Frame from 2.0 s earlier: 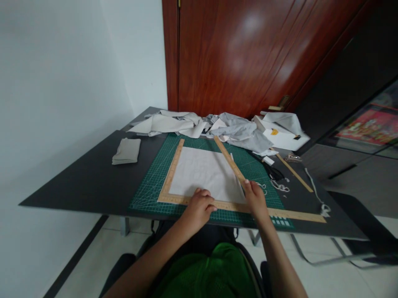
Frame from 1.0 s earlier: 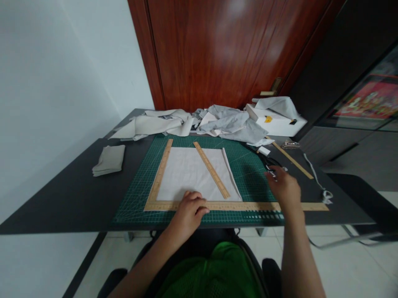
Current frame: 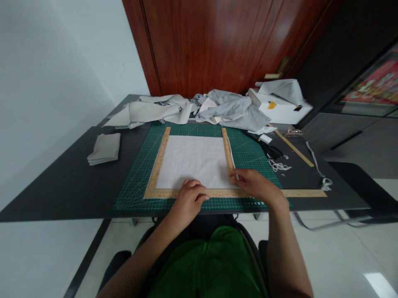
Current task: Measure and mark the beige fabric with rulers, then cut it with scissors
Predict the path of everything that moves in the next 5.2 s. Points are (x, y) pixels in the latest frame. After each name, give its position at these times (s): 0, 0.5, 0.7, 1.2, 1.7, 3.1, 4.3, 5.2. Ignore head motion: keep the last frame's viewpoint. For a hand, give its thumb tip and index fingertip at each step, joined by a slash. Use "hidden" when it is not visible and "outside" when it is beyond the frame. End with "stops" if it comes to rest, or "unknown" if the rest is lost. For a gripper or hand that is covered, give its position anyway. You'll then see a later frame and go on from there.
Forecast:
left hand: (207, 195)/(208, 194) (206, 195)/(209, 195) (207, 195)/(209, 195) (207, 195)/(209, 194) (207, 195)/(209, 195) (210, 199)/(208, 204) (211, 202)/(209, 203) (202, 202)/(209, 198)
right hand: (234, 179)/(228, 178) (250, 196)/(244, 189) (247, 197)/(237, 187) (246, 195)/(239, 189) (246, 196)/(239, 190) (238, 197)/(240, 196) (220, 209)/(226, 203) (218, 216)/(207, 200)

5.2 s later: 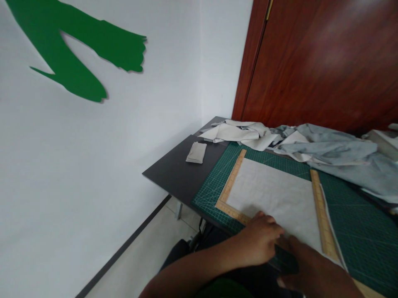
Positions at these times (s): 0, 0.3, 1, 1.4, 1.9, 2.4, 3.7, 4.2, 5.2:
short straight wooden ruler: (322, 212) (322, 212) (322, 212) (323, 203) (327, 207) stops
left hand: (273, 241)/(284, 243) (272, 232)/(281, 240) (300, 209)/(297, 214) (322, 204)/(328, 198) (322, 218)/(324, 201) (330, 234)/(330, 206) (332, 238)/(331, 209) (333, 239)/(330, 207) (336, 238)/(332, 209)
right hand: (291, 276)/(276, 242) (291, 280)/(282, 241) (280, 279)/(281, 233) (283, 280)/(283, 236) (284, 278)/(285, 239) (285, 276)/(285, 238) (287, 270)/(285, 237) stops

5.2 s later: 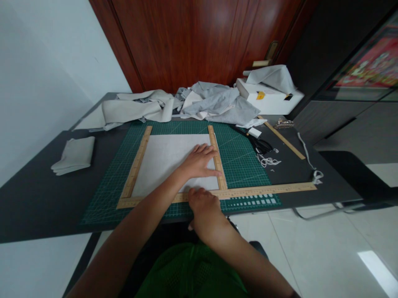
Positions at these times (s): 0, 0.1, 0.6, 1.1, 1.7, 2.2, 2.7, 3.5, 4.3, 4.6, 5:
right hand: (197, 221)/(193, 197) (197, 221)/(194, 197) (196, 220)/(194, 197) (196, 219)/(193, 196) (194, 219)/(192, 196) (192, 213)/(191, 197) (192, 216)/(191, 197) (194, 219)/(191, 197) stops

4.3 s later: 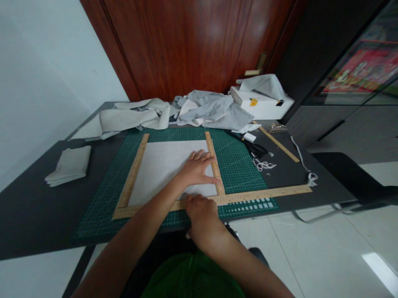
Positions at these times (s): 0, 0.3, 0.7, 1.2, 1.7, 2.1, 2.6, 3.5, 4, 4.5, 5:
short straight wooden ruler: (214, 161) (214, 161) (214, 161) (214, 161) (215, 162) (215, 165) (217, 170) (214, 162) stops
right hand: (194, 227)/(191, 203) (194, 229)/(191, 202) (194, 228)/(190, 203) (193, 229)/(191, 204) (194, 229)/(191, 204) (197, 236)/(193, 208) (202, 231)/(199, 214) (194, 241)/(193, 205) (195, 231)/(192, 205) (193, 234)/(193, 205) (195, 223)/(193, 205)

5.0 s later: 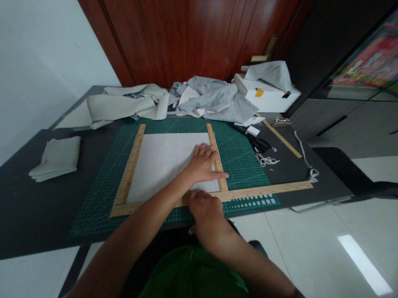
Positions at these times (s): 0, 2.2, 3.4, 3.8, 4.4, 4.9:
black scissors: (256, 142) (256, 142) hidden (236, 130) (228, 124) (233, 121)
left hand: (228, 177)/(219, 155) (225, 184)/(216, 154) stops

